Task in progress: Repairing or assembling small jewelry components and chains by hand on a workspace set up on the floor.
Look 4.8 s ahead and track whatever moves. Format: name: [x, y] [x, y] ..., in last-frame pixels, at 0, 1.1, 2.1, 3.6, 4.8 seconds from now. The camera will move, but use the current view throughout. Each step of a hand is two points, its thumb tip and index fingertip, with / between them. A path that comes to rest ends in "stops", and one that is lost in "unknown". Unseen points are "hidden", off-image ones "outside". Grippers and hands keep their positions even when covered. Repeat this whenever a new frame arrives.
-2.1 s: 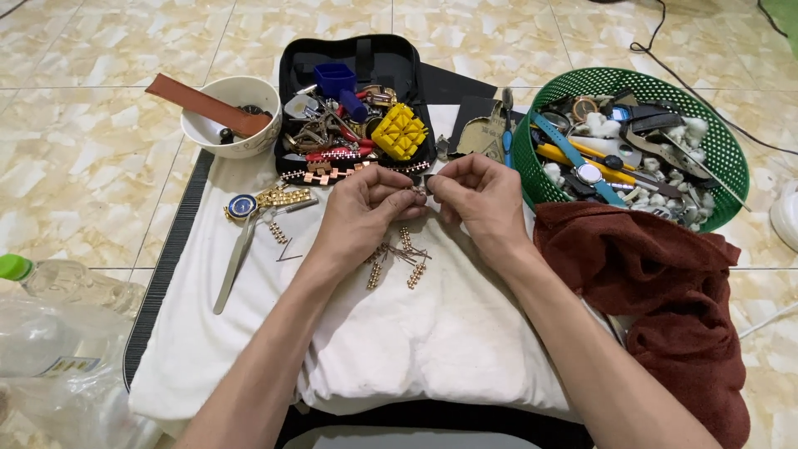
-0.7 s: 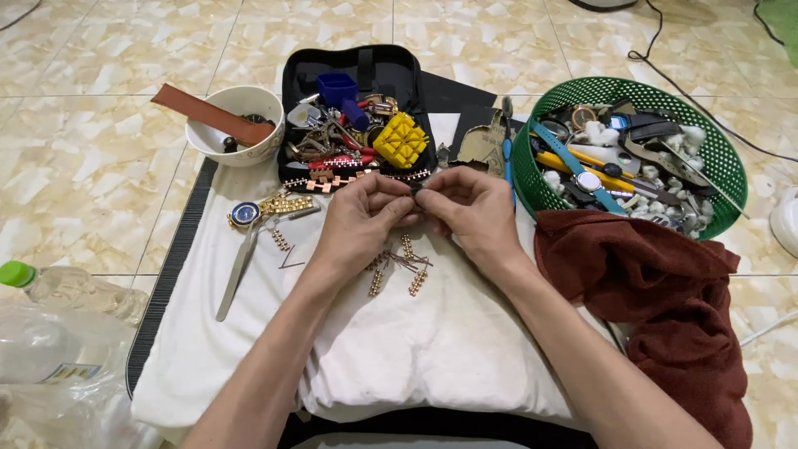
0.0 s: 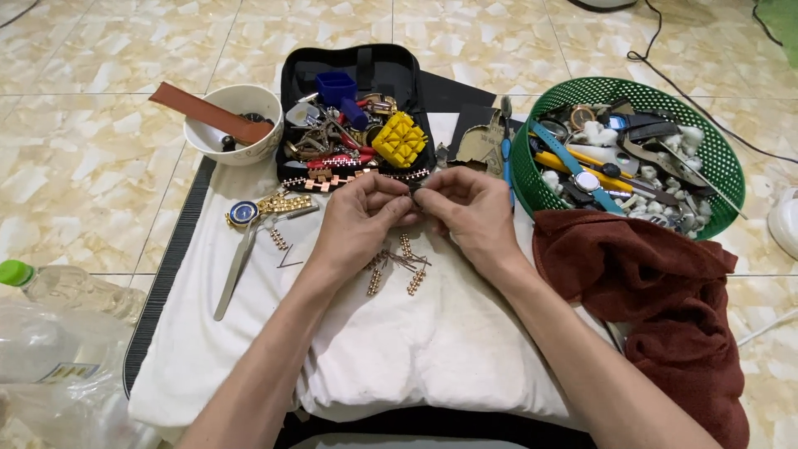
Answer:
right hand: [418, 196]/[423, 188] [424, 198]/[427, 190] [435, 189]/[432, 177] [424, 198]/[417, 185] [428, 197]/[421, 179]

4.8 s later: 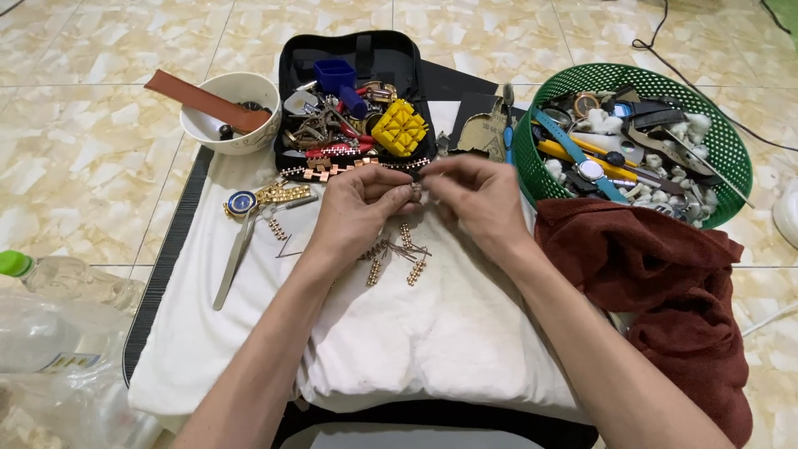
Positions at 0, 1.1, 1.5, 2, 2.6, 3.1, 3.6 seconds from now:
small dark piece of sandpaper: [420, 178] [425, 173] [432, 168] [419, 180] [423, 179] [436, 170] [430, 180]
right hand: [429, 186]/[422, 168] [427, 179]/[423, 164] [436, 172]/[432, 157] [425, 184]/[421, 170] [425, 183]/[424, 170] [441, 174]/[442, 158] [432, 186]/[430, 173]

